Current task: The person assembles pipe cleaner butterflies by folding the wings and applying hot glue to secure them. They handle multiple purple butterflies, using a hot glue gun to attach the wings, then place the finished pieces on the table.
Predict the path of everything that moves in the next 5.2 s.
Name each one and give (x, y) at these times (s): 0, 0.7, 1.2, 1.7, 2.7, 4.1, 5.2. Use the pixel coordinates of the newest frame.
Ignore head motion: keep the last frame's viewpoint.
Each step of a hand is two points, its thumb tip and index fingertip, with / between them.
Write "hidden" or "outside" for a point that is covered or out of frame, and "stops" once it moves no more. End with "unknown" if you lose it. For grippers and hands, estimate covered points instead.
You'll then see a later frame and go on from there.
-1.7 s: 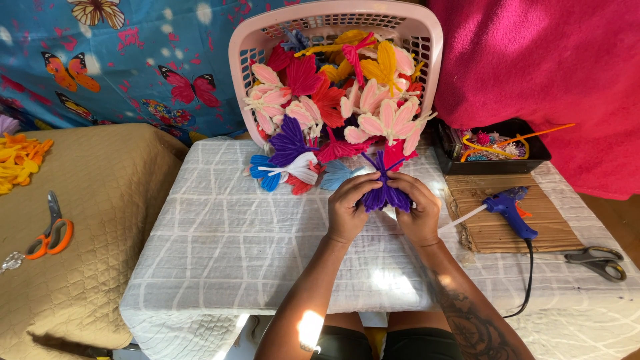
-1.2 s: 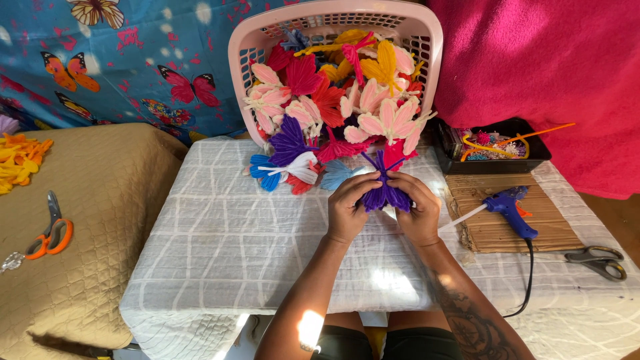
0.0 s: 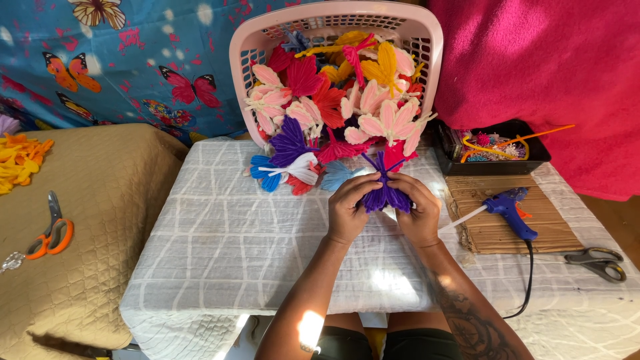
left hand: (371, 186)/(383, 185) (373, 186)/(384, 185) (371, 186)/(383, 184) (372, 186)/(383, 183) (365, 178)/(365, 174) (370, 185)/(377, 177) (374, 187)/(385, 183)
right hand: (391, 187)/(387, 185) (392, 187)/(388, 185) (391, 188)/(387, 185) (391, 188)/(387, 184) (389, 178)/(390, 168) (382, 195)/(386, 182) (385, 193)/(386, 188)

